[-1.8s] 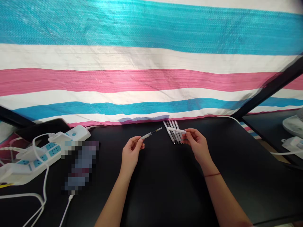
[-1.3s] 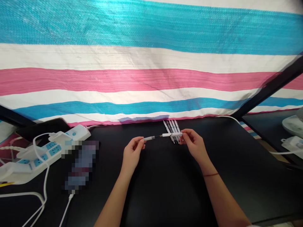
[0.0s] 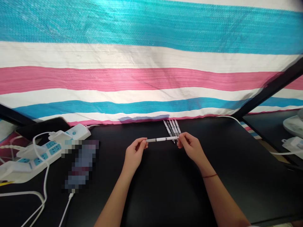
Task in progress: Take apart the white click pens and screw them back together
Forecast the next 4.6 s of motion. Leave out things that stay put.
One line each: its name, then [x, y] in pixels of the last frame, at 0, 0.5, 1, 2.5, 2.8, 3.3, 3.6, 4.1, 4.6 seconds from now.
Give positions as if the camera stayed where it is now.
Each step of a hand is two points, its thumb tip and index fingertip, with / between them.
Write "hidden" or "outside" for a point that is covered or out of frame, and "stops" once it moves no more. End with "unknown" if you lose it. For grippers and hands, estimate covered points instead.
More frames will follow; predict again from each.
white click pen with grey grip: [162, 139] [162, 139] [162, 140] [168, 149] stops
left hand: [146, 141]/[147, 139] [146, 141]/[147, 139] [146, 141]/[147, 140] [169, 157]/[171, 157] stops
right hand: [179, 136]/[178, 140] [179, 137]/[177, 138] [175, 142]/[173, 136] [169, 146]/[169, 134] stops

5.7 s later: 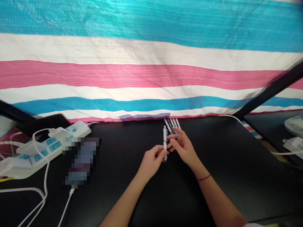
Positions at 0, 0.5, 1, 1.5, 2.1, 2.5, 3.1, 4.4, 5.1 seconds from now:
white click pen with grey grip: [165, 143] [157, 135] [183, 129] stops
left hand: [166, 151]/[167, 151] [161, 145]/[160, 141] [158, 145]/[159, 143] [157, 145]/[157, 148] [157, 151]/[156, 157] [158, 151]/[155, 159] [156, 152]/[154, 159] [157, 156]/[154, 160] [158, 154]/[156, 158]
right hand: [170, 142]/[171, 131] [167, 146]/[167, 147] [187, 136]/[187, 140] [186, 134]/[185, 136] [160, 150]/[166, 158] [160, 151]/[165, 158] [159, 151]/[164, 158] [158, 147]/[166, 156] [157, 145]/[165, 154]

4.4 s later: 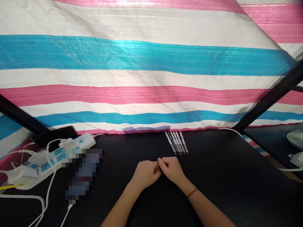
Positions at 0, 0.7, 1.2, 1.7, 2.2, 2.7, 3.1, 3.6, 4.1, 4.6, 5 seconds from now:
white click pen with grey grip: [184, 143] [184, 143] [184, 143] [184, 143] hidden hidden hidden [163, 177] stops
bunch of white click pens: [176, 143] [176, 143] [176, 143] [176, 143] [173, 139] [169, 139] [164, 168] [153, 177] [155, 177] stops
left hand: [158, 169]/[155, 174] [159, 168]/[157, 172] [161, 165]/[157, 170] [161, 165]/[157, 171] [160, 167]/[157, 173] [160, 167]/[157, 172] [157, 157]/[155, 147] [154, 157]/[154, 149] [155, 162]/[158, 152] [158, 163]/[160, 152] [159, 164]/[159, 152]
right hand: [159, 160]/[167, 169] [158, 157]/[166, 167] [159, 157]/[165, 168] [159, 159]/[165, 169] [170, 141]/[181, 133] [171, 144]/[172, 139] [156, 159]/[157, 151] [162, 167]/[160, 161] [159, 169]/[158, 164] [162, 166]/[159, 163] [163, 167]/[159, 163]

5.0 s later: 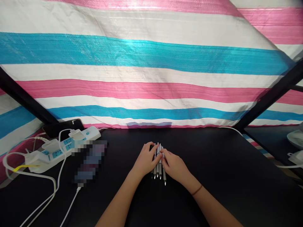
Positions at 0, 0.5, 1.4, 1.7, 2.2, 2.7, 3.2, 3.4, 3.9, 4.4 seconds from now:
white click pen with grey grip: [164, 168] [168, 167] [169, 147] [166, 147] [166, 143] stops
bunch of white click pens: [157, 165] [155, 165] [143, 153] stops
left hand: [160, 155]/[160, 145] [159, 156]/[162, 148] [160, 152]/[160, 143] [158, 149]/[160, 152] [154, 146]/[157, 145] stops
right hand: [164, 158]/[160, 155] [167, 160]/[164, 159] [174, 140]/[178, 142] [174, 140]/[175, 149] [177, 140]/[175, 139] [179, 138]/[179, 145] [178, 139]/[179, 143] [179, 138]/[179, 145] [179, 139]/[178, 142] [178, 140]/[178, 140]

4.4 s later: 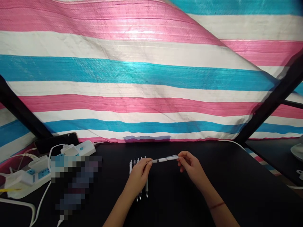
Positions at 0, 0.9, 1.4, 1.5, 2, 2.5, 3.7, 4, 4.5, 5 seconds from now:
white click pen with grey grip: [164, 160] [164, 159] [178, 151] [179, 150] [178, 151] [176, 151] [166, 158] stops
left hand: [151, 162]/[154, 161] [150, 162]/[153, 159] [142, 156]/[145, 153] [141, 156]/[144, 152] [144, 157]/[143, 152] [144, 157]/[144, 154] [151, 161]/[153, 159] stops
right hand: [178, 156]/[178, 157] [179, 156]/[178, 157] [189, 153]/[189, 152] [191, 152]/[190, 153] [189, 152]/[188, 151] [189, 152]/[188, 151] [183, 155]/[181, 156] [182, 155]/[180, 156] [182, 156]/[180, 157] [180, 158]/[179, 158]

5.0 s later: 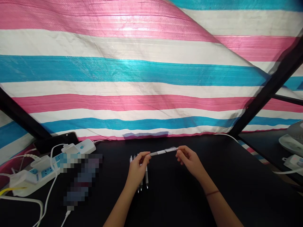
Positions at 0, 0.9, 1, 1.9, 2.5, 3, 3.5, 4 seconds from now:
white click pen with grey grip: [162, 152] [174, 163] [174, 164] [174, 167] [174, 168] [174, 168] [174, 167] [159, 152]
left hand: [150, 155]/[151, 153] [174, 173]/[176, 167] [175, 174]/[178, 169] [176, 174]/[177, 174] [176, 174]/[177, 173] [176, 175]/[176, 173] [176, 174]/[176, 171] [164, 162]/[162, 158]
right hand: [177, 152]/[177, 152] [178, 151]/[179, 145] [175, 154]/[176, 146] [174, 155]/[173, 148] [174, 155]/[173, 148] [174, 155]/[173, 148] [174, 154]/[174, 144] [166, 166]/[165, 168]

